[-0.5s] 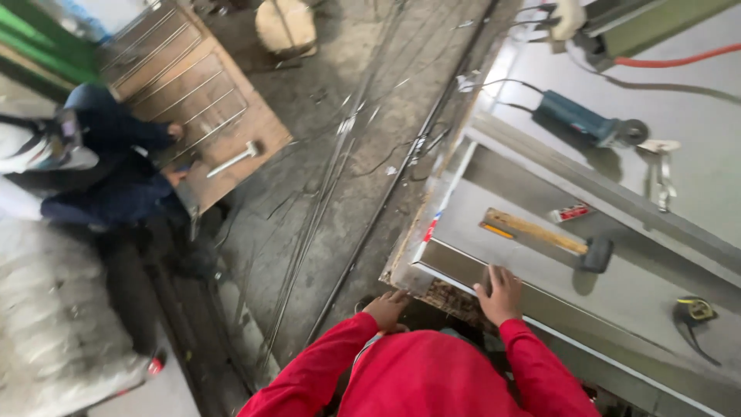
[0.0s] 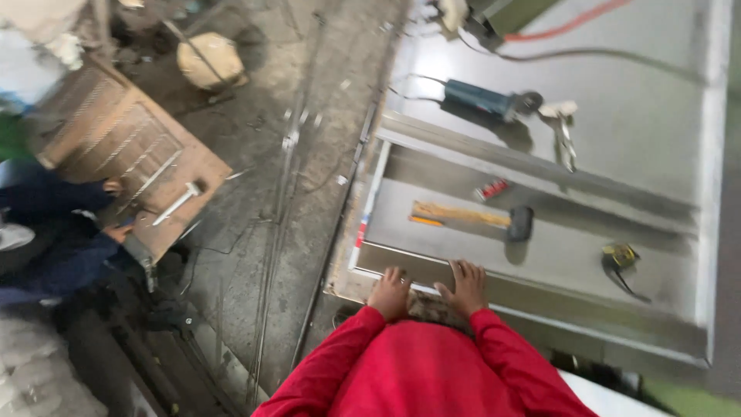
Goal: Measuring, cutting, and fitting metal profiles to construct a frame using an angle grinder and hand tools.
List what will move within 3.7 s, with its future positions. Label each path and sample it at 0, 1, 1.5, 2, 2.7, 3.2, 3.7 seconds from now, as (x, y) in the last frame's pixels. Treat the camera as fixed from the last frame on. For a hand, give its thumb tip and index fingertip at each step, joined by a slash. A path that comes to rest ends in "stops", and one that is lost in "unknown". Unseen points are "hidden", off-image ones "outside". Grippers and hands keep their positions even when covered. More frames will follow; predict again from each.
left hand: (413, 299)/(410, 281) (460, 297)/(454, 267) (445, 302)/(442, 276) (459, 298)/(457, 274) (454, 302)/(453, 276) (452, 304)/(451, 282) (445, 265)/(440, 254)
right hand: (435, 285)/(452, 260) (495, 303)/(509, 285) (500, 294)/(505, 279) (487, 303)/(493, 287) (483, 302)/(490, 288) (487, 288)/(495, 277) (504, 239)/(521, 203)

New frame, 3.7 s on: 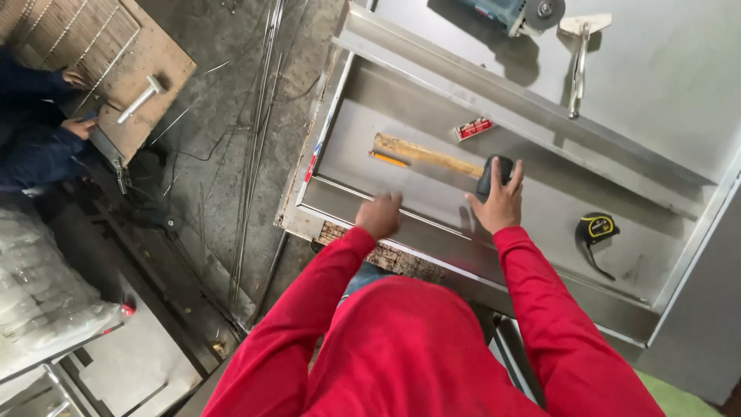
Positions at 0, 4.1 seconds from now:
long steel channel profile: (475, 258) (406, 222)
rubber mallet with wooden handle: (449, 163) (458, 148)
left hand: (400, 215)/(398, 201) (380, 226)/(374, 194)
right hand: (469, 195)/(498, 156) (408, 214)/(419, 186)

